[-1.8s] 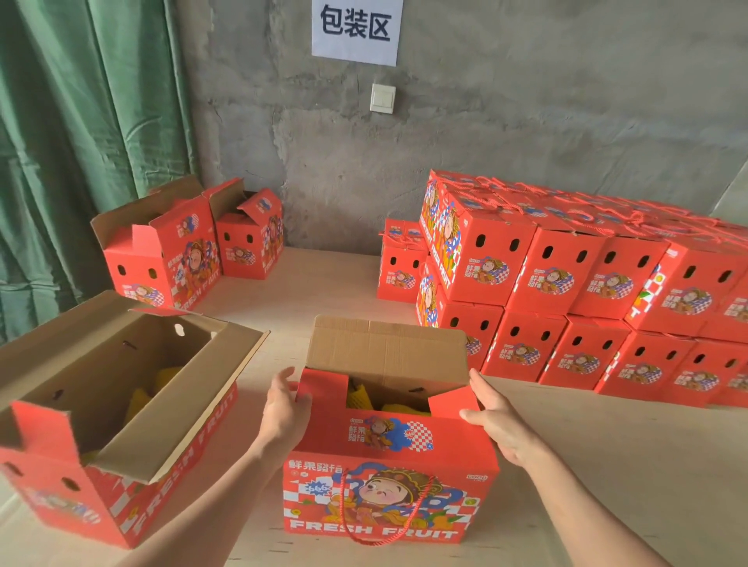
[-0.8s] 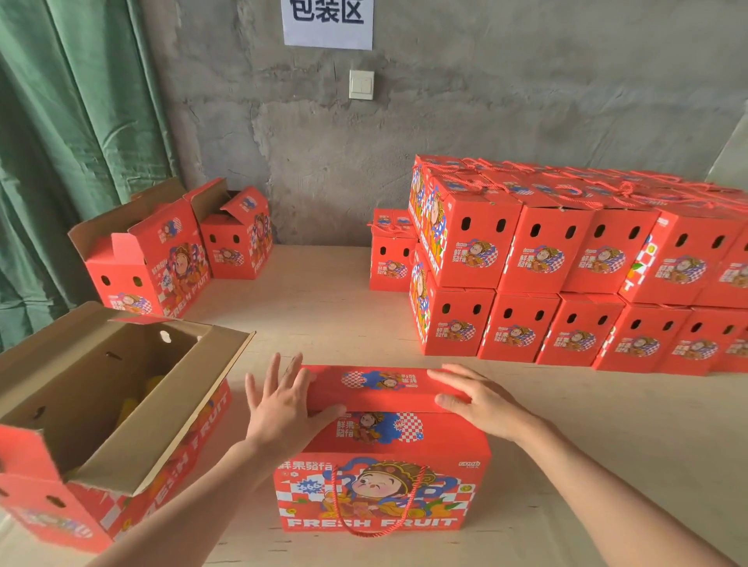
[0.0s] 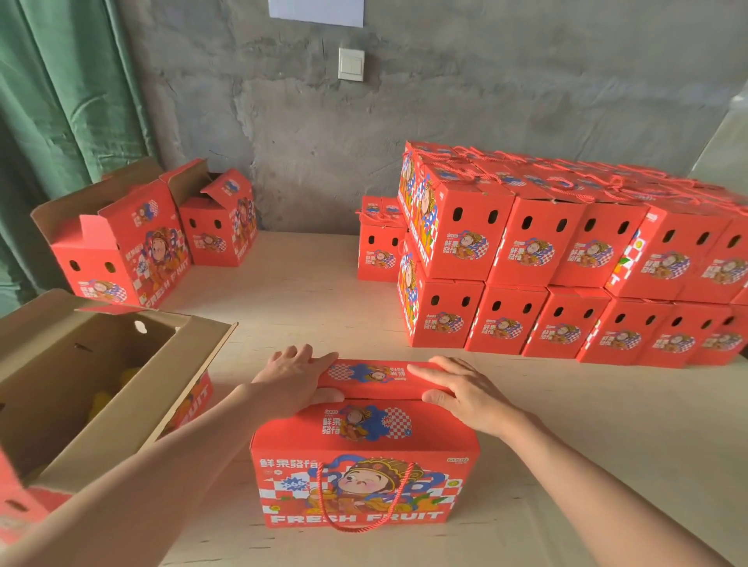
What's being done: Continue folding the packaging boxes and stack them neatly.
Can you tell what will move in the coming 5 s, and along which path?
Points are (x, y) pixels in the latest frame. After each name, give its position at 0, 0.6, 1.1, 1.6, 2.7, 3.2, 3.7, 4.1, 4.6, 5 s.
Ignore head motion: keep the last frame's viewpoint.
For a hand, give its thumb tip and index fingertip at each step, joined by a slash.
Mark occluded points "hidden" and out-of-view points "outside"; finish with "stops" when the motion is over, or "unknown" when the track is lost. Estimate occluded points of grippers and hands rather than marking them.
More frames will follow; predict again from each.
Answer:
red fruit gift box: (365, 444) (363, 442) (364, 436) (374, 450) (376, 453) (385, 400) (361, 383) (353, 380) (352, 367) (377, 327)
left hand: (344, 393)/(337, 347) (343, 381)/(341, 344) (379, 427)/(373, 379) (330, 370)/(309, 382) (312, 313)/(319, 332) (338, 329)/(335, 325) (343, 372)/(324, 316) (338, 382)/(335, 343) (339, 378)/(345, 354) (355, 333)/(360, 318)
right hand: (420, 393)/(408, 363) (401, 402)/(380, 384) (413, 380)/(402, 360) (416, 426)/(430, 429) (358, 316)/(351, 318) (377, 192)/(365, 196) (370, 249)/(358, 250) (358, 361)/(371, 328) (355, 381)/(354, 344) (373, 339)/(371, 311)

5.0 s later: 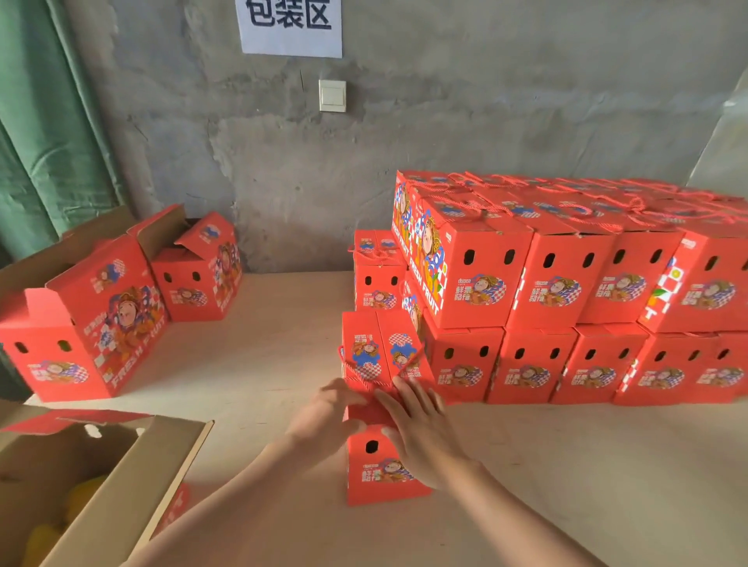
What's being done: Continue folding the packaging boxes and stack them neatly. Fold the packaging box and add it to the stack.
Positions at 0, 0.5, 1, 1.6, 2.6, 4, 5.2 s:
red fruit gift box: (388, 407) (400, 347) (392, 322) (379, 341) stops
red fruit gift box: (88, 491) (88, 491) (88, 491) (47, 559) (319, 505) (329, 496) (336, 506)
left hand: (362, 417)/(366, 394) (347, 395)/(373, 345) (352, 349)/(372, 318) (48, 425)/(78, 413) (185, 480)/(198, 459) (189, 533)/(219, 498) (159, 521)/(187, 498)
right hand: (383, 422)/(379, 384) (390, 382)/(385, 336) (381, 364)/(374, 313) (178, 427)/(207, 428) (383, 511)/(388, 511) outside/(399, 546) (419, 494)/(406, 504)

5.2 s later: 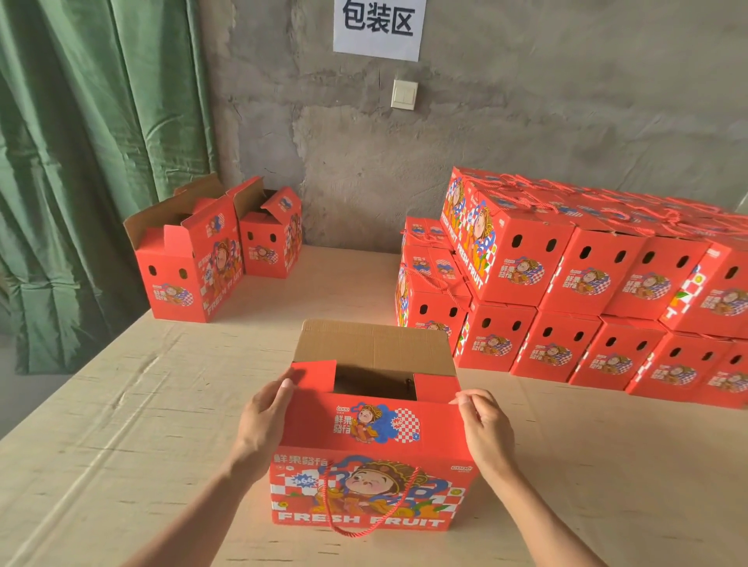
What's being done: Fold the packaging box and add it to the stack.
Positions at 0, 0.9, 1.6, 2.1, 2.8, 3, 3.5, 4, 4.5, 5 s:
red fruit gift box: (372, 438) (372, 438) (372, 447) (370, 444) (370, 445) (371, 445) (371, 444) (375, 441) (383, 423) (393, 436)
left hand: (290, 378)/(305, 370) (302, 383)/(299, 388) (297, 384)/(288, 339) (336, 392)/(299, 353) (350, 397)/(342, 355) (350, 396)/(343, 355) (349, 384)/(346, 353) (384, 417)/(376, 379) (353, 360)/(361, 339) (362, 387)/(328, 377)
right hand: (463, 397)/(453, 405) (453, 398)/(465, 375) (444, 405)/(447, 376) (434, 397)/(426, 371) (433, 398)/(422, 371) (433, 398)/(420, 373) (433, 401)/(418, 382) (416, 407)/(397, 385) (418, 430)/(430, 388) (444, 420)/(418, 443)

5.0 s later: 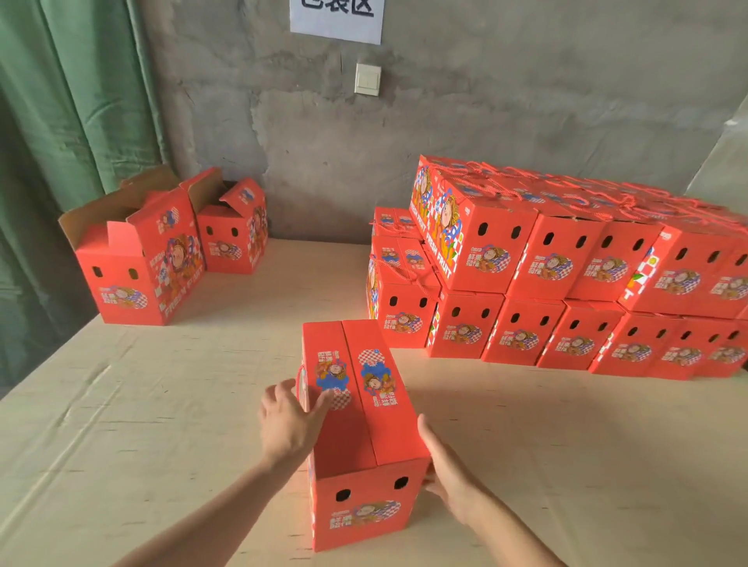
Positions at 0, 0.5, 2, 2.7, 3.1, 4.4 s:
red fruit gift box: (362, 435) (363, 435) (384, 413) (396, 379) (388, 274) (415, 216)
left hand: (328, 386)/(293, 377) (304, 392)/(317, 399) (349, 388)/(345, 358) (391, 387)/(375, 339) (384, 311)/(378, 244) (388, 263)/(380, 235)
right hand: (413, 414)/(388, 439) (394, 301)/(382, 309) (381, 287)/(377, 292) (379, 234)/(373, 240) (404, 139)/(400, 149) (417, 215)/(400, 172)

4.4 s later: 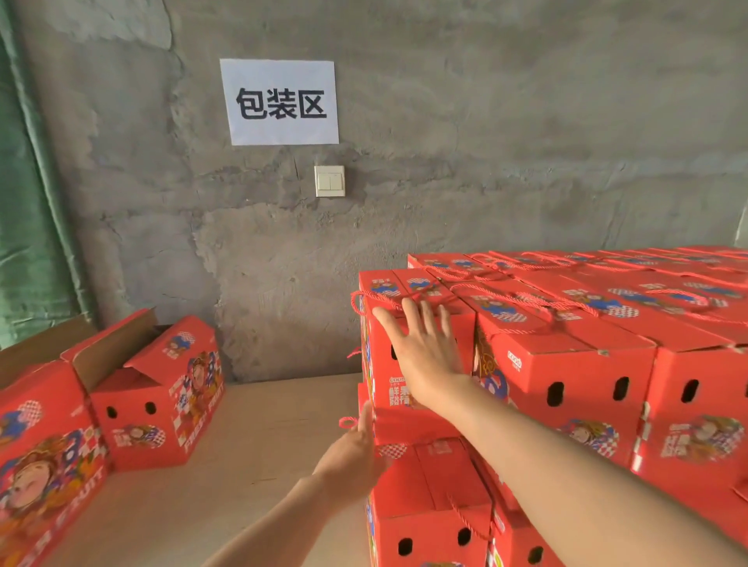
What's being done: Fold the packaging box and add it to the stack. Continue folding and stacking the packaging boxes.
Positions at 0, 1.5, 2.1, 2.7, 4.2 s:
red fruit gift box: (415, 348) (395, 317) stops
red fruit gift box: (41, 456) (41, 456) (41, 456) (41, 456) outside
left hand: (383, 453)/(364, 397) (378, 441)/(385, 427) (398, 502)/(386, 472) outside outside
right hand: (419, 361)/(378, 297) (348, 417)/(340, 402) (372, 424)/(362, 404) outside outside

